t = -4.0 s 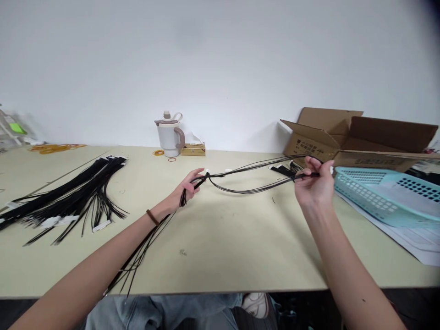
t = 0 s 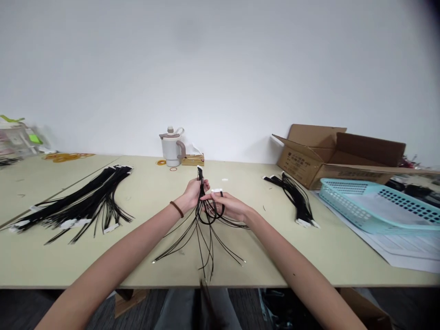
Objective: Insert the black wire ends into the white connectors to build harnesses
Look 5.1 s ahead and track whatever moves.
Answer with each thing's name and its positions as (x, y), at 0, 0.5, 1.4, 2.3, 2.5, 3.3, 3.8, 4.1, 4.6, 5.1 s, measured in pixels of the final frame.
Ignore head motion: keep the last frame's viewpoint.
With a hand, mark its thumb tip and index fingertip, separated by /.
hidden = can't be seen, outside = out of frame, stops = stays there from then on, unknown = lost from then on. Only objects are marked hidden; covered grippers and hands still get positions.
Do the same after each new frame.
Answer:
black wire harness with white connectors: (205, 206) (216, 206) (218, 204) (215, 206) (218, 202) (205, 216) (204, 208) (207, 211) (208, 213) (215, 211)
left hand: (206, 183)/(207, 181) (199, 246)/(227, 247) (221, 248)/(236, 249) (218, 235)/(227, 239) (213, 248)/(217, 229) (211, 185)/(209, 186) (205, 185)/(204, 183) (214, 189)/(213, 186) (218, 190)/(218, 189) (234, 220)/(228, 218)
right hand: (211, 193)/(202, 200) (221, 186)/(214, 194) (221, 186)/(214, 194) (219, 189)/(212, 198) (222, 186)/(214, 195) (210, 196)/(201, 205) (240, 171)/(232, 174) (215, 182)/(213, 189) (216, 182)/(217, 189) (226, 180)/(223, 183)

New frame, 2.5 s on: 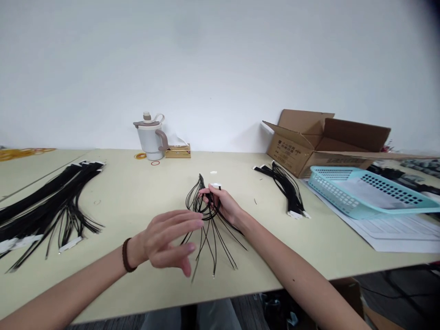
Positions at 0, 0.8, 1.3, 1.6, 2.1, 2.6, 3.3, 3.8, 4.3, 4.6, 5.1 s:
black wire harness with white connectors: (204, 202) (190, 219) (189, 209) (193, 212) (194, 214) (202, 211) (197, 216) (201, 209) (206, 210) (201, 215) (192, 215)
left hand: (196, 269)/(200, 243) (197, 181)/(195, 183) (190, 182)/(188, 180) (199, 187)/(199, 183) (204, 188)/(205, 186) (223, 220)/(217, 217) (221, 206)/(222, 204) (206, 193)/(208, 189) (193, 179)/(194, 185) (199, 182)/(204, 183) (197, 183)/(193, 191)
right hand: (208, 183)/(200, 193) (194, 197)/(184, 208) (228, 165)/(220, 168) (200, 179)/(199, 186) (202, 178)/(203, 186) (214, 175)/(210, 178) (210, 176)/(206, 182) (212, 175)/(209, 182) (212, 175)/(210, 185) (201, 180)/(200, 189) (200, 186)/(203, 188)

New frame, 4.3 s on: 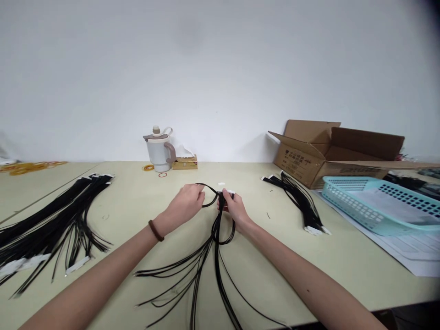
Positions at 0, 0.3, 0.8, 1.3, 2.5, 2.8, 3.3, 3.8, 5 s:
black wire harness with white connectors: (217, 225) (212, 232) (203, 231) (201, 234) (198, 234) (194, 222) (208, 226) (212, 221) (215, 222)
left hand: (203, 192)/(204, 199) (210, 195)/(214, 195) (208, 196)/(203, 205) (209, 196)/(203, 206) (205, 201)/(199, 206) (192, 192)/(192, 194) (207, 205)/(208, 208) (201, 198)/(202, 198) (206, 201)/(206, 201)
right hand: (222, 188)/(220, 198) (212, 193)/(210, 203) (210, 199)/(213, 201) (209, 203)/(206, 205) (208, 207)/(207, 193) (222, 197)/(229, 203) (230, 183)/(226, 180) (213, 207)/(205, 203) (212, 208)/(208, 209)

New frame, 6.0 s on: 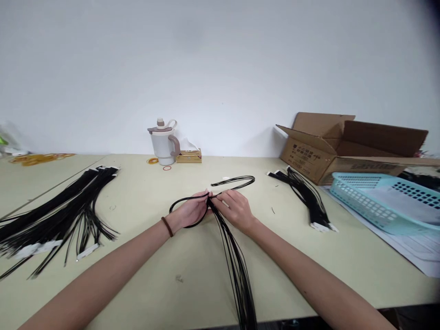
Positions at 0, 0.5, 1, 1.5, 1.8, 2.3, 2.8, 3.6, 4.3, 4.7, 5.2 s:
left hand: (212, 195)/(211, 195) (208, 193)/(208, 191) (204, 189)/(206, 189) (208, 189)/(208, 192) (209, 192)/(210, 193) (209, 190)/(211, 193) (210, 188)/(212, 194) (212, 192)/(213, 194) (214, 193)/(216, 197) (214, 194)/(218, 195) (210, 193)/(211, 193)
right hand: (217, 200)/(214, 201) (216, 198)/(209, 196) (260, 161)/(256, 164) (219, 194)/(218, 196) (220, 194)/(220, 198) (220, 194)/(221, 198) (220, 194)/(220, 197) (221, 195)/(222, 198) (218, 193)/(221, 201) (219, 191)/(222, 199) (216, 203)/(210, 204)

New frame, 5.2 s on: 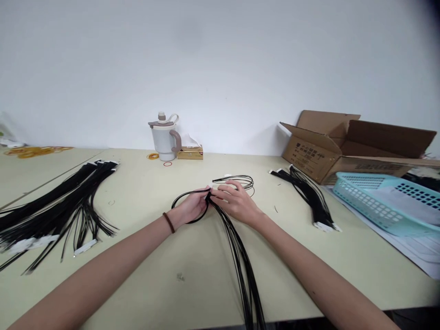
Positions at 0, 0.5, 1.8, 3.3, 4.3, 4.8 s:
right hand: (218, 200)/(212, 201) (217, 202)/(208, 201) (222, 193)/(223, 199) (225, 190)/(225, 200) (221, 193)/(220, 199) (224, 191)/(222, 186)

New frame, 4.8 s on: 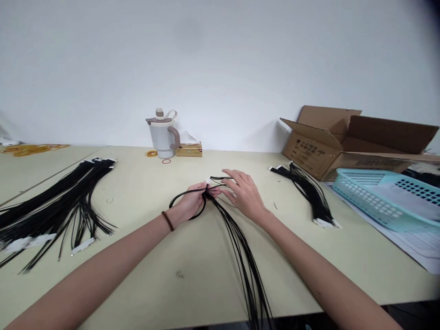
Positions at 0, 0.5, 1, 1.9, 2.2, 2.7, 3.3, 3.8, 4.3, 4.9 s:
right hand: (224, 189)/(222, 184) (245, 177)/(241, 171) (221, 201)/(210, 202) (237, 177)/(229, 179) (266, 163)/(260, 161) (222, 191)/(224, 196) (223, 190)/(224, 194) (226, 188)/(226, 195) (224, 190)/(224, 196) (228, 187)/(229, 194)

